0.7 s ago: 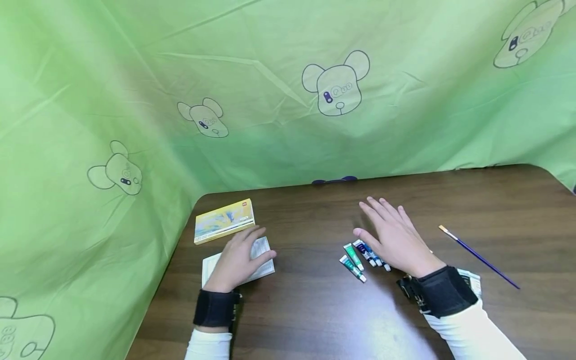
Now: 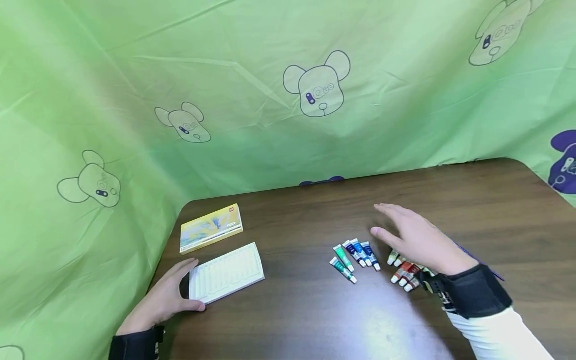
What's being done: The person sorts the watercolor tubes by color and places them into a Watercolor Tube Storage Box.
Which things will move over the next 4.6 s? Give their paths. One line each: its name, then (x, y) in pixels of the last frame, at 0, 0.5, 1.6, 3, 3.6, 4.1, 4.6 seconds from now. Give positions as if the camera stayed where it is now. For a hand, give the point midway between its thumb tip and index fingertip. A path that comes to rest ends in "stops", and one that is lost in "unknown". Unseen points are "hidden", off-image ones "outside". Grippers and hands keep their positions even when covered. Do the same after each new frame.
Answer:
white plastic paint tube tray: (227, 273) (227, 273) (230, 277) (249, 288) (258, 297) (276, 305) (289, 310)
white paint tube: hidden (464, 286) (464, 288) (472, 298) (472, 298) (471, 297) hidden
left hand: (207, 287) (201, 293) (204, 295) (223, 305) (233, 312) (247, 316) (260, 319)
right hand: (380, 219) (434, 240) (474, 293) (481, 303) stops

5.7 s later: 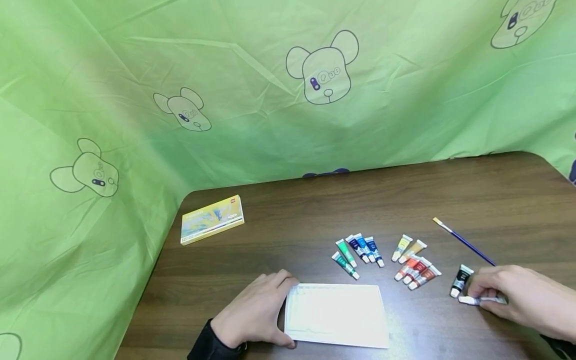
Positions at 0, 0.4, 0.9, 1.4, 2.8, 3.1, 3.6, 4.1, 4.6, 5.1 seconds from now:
white plastic paint tube tray: (336, 315) (347, 317) (358, 312) stops
white paint tube: (481, 301) (466, 307) (428, 309) (405, 303) (395, 309) stops
left hand: (303, 317) (313, 319) (319, 321) stops
right hand: (490, 308) (463, 312) (431, 312) (408, 305) (397, 316) (400, 315) (402, 316) (403, 309) (463, 284) (467, 292)

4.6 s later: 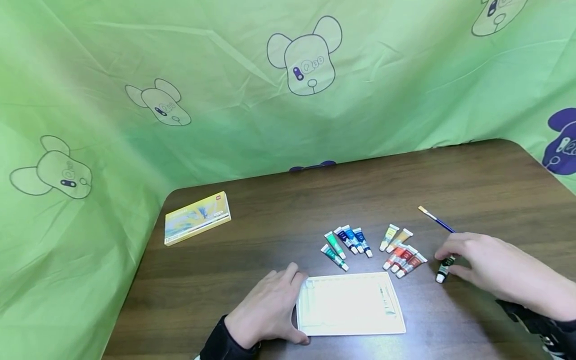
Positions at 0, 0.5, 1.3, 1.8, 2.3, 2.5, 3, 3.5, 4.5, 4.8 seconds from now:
black paint tube: (445, 268) (451, 271) (450, 279) (449, 286) (437, 291) (419, 292) (383, 297) stops
right hand: (449, 271) (452, 278) (459, 281) (452, 286) (441, 291) (425, 293) (385, 293) (378, 293) (386, 304) (386, 304)

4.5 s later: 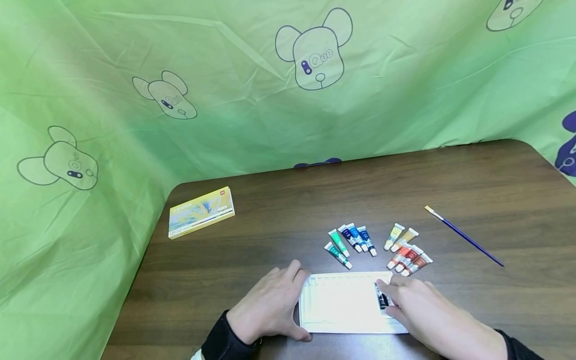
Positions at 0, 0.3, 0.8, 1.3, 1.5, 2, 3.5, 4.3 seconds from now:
brown paint tube: (417, 264) (417, 264) (417, 264) (417, 264) (417, 264) (413, 268) (422, 287) (419, 287)
right hand: (389, 304) (390, 304) (389, 304) (391, 301) (404, 286) (423, 276) (430, 290) (427, 290)

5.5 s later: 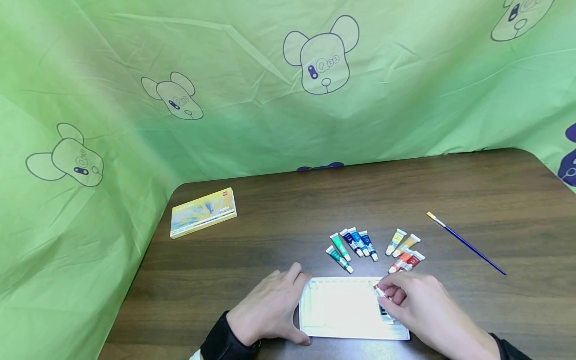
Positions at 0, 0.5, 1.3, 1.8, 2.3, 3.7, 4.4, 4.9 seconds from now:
right hand: (386, 302) (378, 306) (381, 310) (381, 309) (380, 307) (380, 308) (391, 299) (420, 274)

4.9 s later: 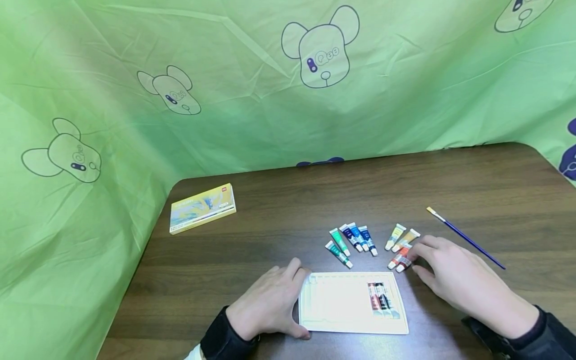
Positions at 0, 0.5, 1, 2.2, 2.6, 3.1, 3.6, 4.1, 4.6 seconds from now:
crimson red paint tube: (407, 261) (406, 262) (416, 273) (417, 278) (407, 279) (393, 284) (385, 293) (370, 294) (366, 298)
right hand: (419, 269) (417, 270) (422, 278) (421, 281) (413, 284) (398, 288) (384, 294) (371, 295) (371, 298)

